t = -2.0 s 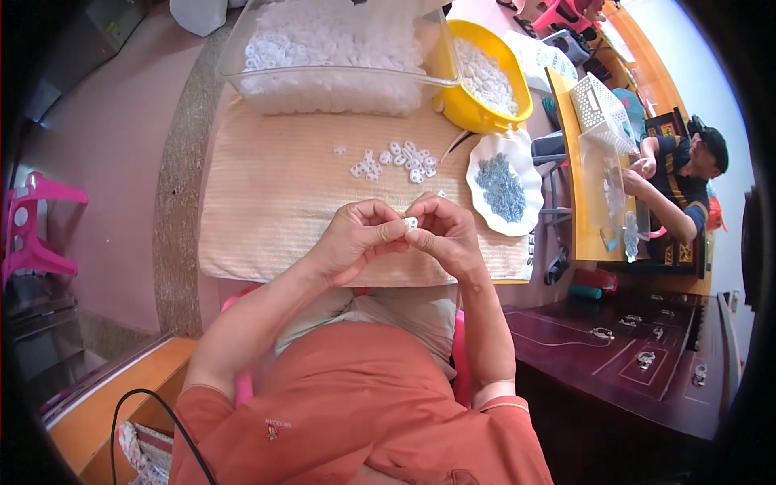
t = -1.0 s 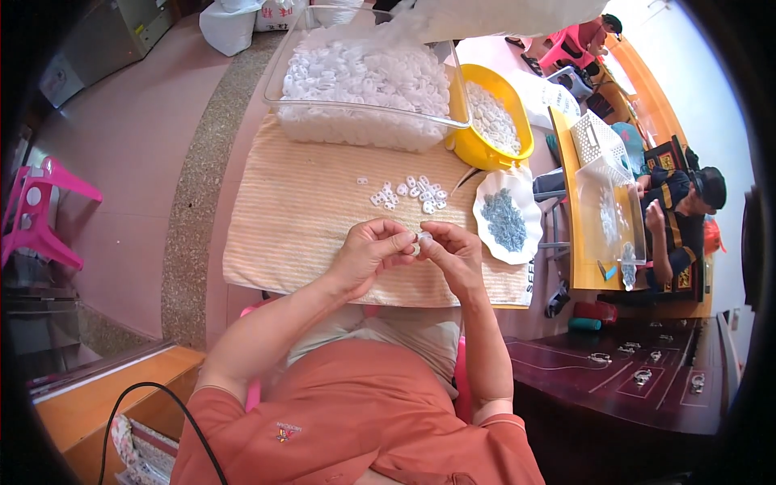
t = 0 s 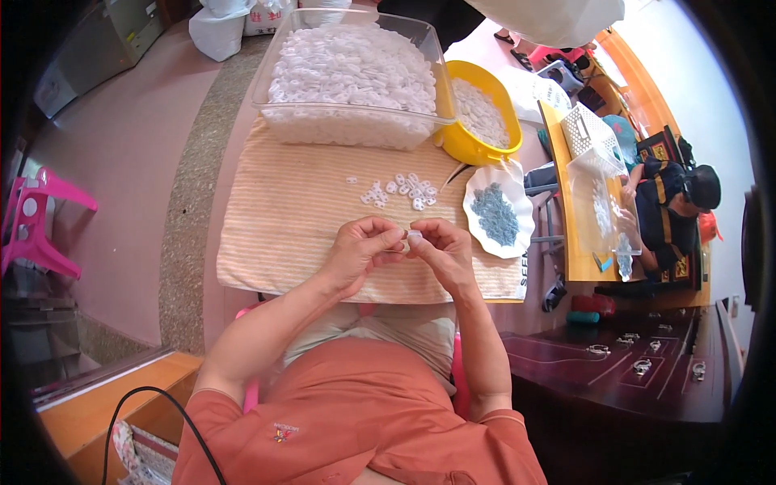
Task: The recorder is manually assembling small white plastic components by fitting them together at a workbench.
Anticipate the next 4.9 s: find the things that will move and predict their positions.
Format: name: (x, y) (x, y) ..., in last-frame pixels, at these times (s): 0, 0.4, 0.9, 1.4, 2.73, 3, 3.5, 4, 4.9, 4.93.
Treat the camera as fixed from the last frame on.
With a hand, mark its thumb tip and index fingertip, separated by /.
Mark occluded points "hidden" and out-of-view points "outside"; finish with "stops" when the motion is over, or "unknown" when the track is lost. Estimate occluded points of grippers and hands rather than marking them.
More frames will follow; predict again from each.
white plastic oval component: (413, 236) (431, 227) (441, 224) (439, 227) hidden hidden hidden hidden hidden hidden
right hand: (413, 237)/(412, 227) (426, 230)/(429, 221) (437, 227)/(435, 216) (439, 228)/(436, 219) (453, 236)/(451, 229) (451, 237)/(449, 228) stops

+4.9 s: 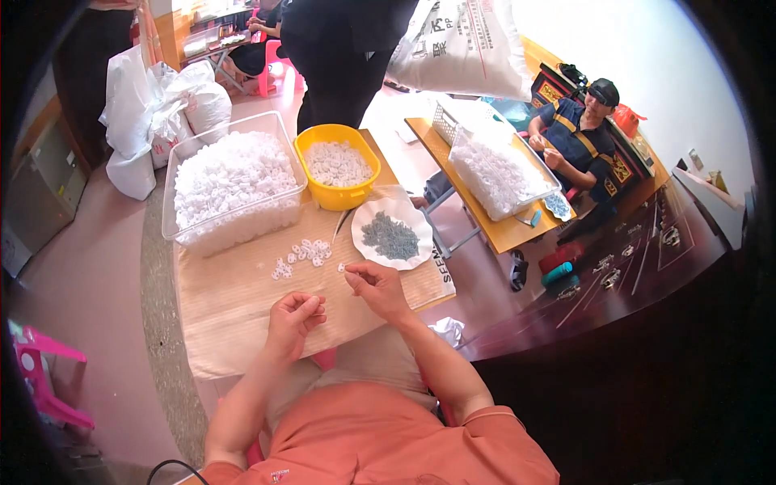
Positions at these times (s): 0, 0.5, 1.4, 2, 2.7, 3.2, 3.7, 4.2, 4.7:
white plastic oval component: hidden hidden hidden hidden hidden hidden hidden (354, 258) (359, 224)
right hand: (349, 275)/(346, 268) (348, 278)/(345, 270) (343, 280)/(341, 273) (345, 284)/(342, 273) (341, 285)/(338, 274) (340, 289)/(337, 277) (340, 289)/(338, 277) (349, 265)/(349, 252) (355, 227)/(355, 219)

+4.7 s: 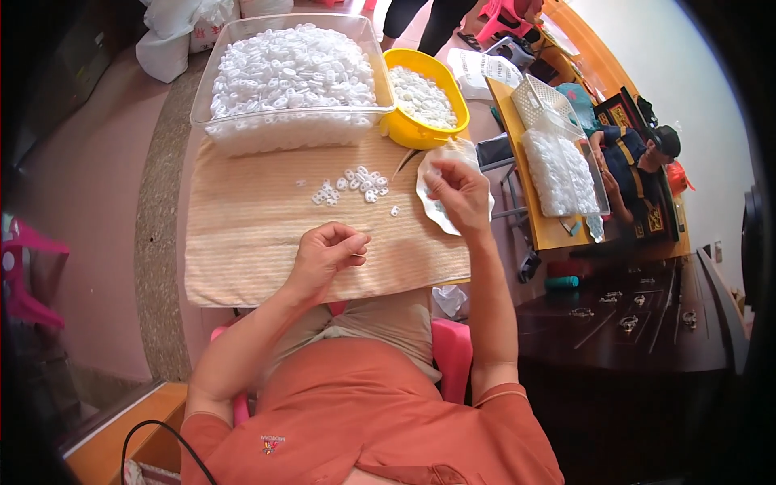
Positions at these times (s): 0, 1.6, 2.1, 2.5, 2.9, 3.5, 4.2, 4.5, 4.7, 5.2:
small white two-hole plastic insert: (394, 211) hidden (363, 233) (360, 231) (362, 238) (368, 246) stops
left hand: (358, 238)/(358, 239) (357, 229)/(359, 229) (358, 236)/(360, 227) (360, 237)/(362, 227) (362, 242)/(364, 237) (365, 250)/(369, 241) (358, 253)/(370, 242) stops
right hand: (428, 173)/(429, 164) (388, 220)/(390, 217) (385, 244)/(385, 232) (446, 231)/(452, 219) (449, 220)/(451, 211) (449, 207)/(447, 205) (450, 215)/(445, 207) (442, 218)/(443, 211) (437, 225)/(441, 213) (438, 225)/(444, 222)

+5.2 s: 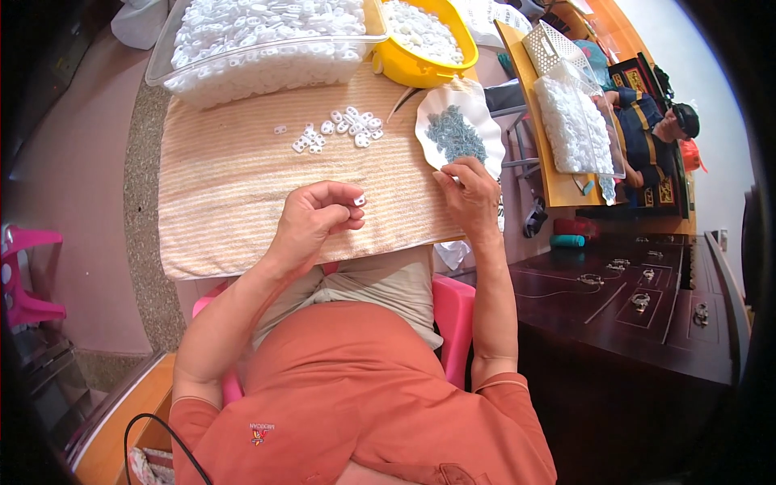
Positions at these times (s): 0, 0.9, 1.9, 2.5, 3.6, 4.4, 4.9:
tiny blue-grey clip: (439, 171) (458, 161) hidden (373, 213) stops
left hand: (347, 211)/(359, 195) (349, 208)/(360, 196) (369, 214)/(371, 212) (365, 215)/(365, 214) (363, 210)/(370, 200) (364, 215)/(370, 205) (364, 215)/(370, 207)
right hand: (441, 175)/(448, 172) (461, 169)/(460, 161) (381, 219)/(381, 217) (378, 224)/(376, 215) (382, 210)/(377, 203) stops

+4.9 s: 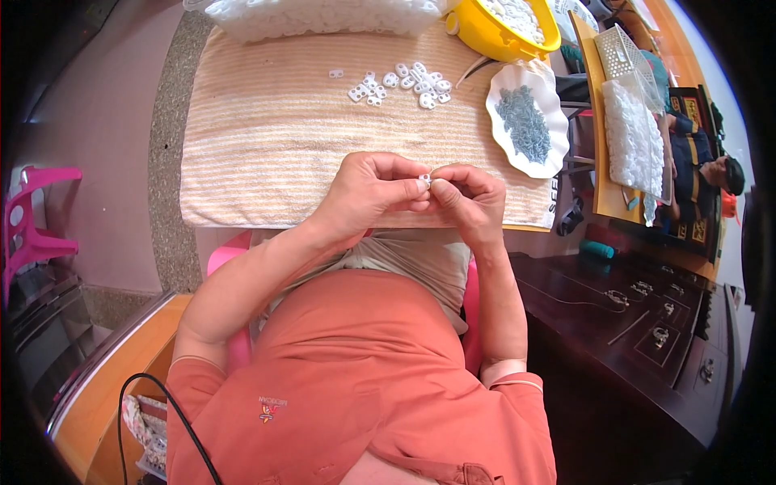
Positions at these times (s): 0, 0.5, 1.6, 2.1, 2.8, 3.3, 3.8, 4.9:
small white two-hole plastic insert: (424, 179) (424, 177) (425, 180) (422, 175) (416, 161) (414, 160) (411, 153) (408, 155)
white oval plastic shell with holes: (427, 101) (427, 101) (427, 101) (427, 101) (428, 96) (441, 101) (431, 126) (423, 150)
left hand: (420, 184)/(427, 176) (421, 181)/(427, 173) (421, 184)/(425, 176) (418, 176)/(423, 169) (411, 161)/(416, 154) (410, 161)/(414, 153) (405, 153)/(410, 145) (403, 156)/(408, 148)
right hand: (436, 183)/(433, 179) (439, 183)/(432, 176) (438, 183)/(433, 178) (452, 168)/(445, 161) (431, 103)/(438, 100) (450, 106)/(449, 103) (445, 130)/(438, 118) (428, 162)/(422, 140)

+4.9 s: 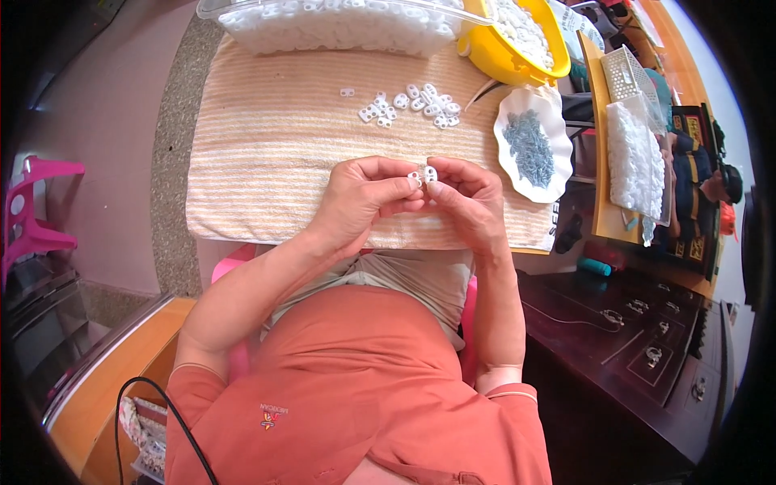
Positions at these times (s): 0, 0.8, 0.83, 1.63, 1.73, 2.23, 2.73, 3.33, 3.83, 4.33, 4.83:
right hand: (433, 186)/(429, 163) (432, 187)/(429, 181) (433, 187)/(429, 181) (437, 190)/(432, 181) (438, 189)/(433, 175) (437, 189)/(434, 169) (433, 188)/(428, 187) (431, 194)/(428, 192) (429, 196)/(426, 191) (435, 194)/(430, 180) (444, 182)/(441, 170)

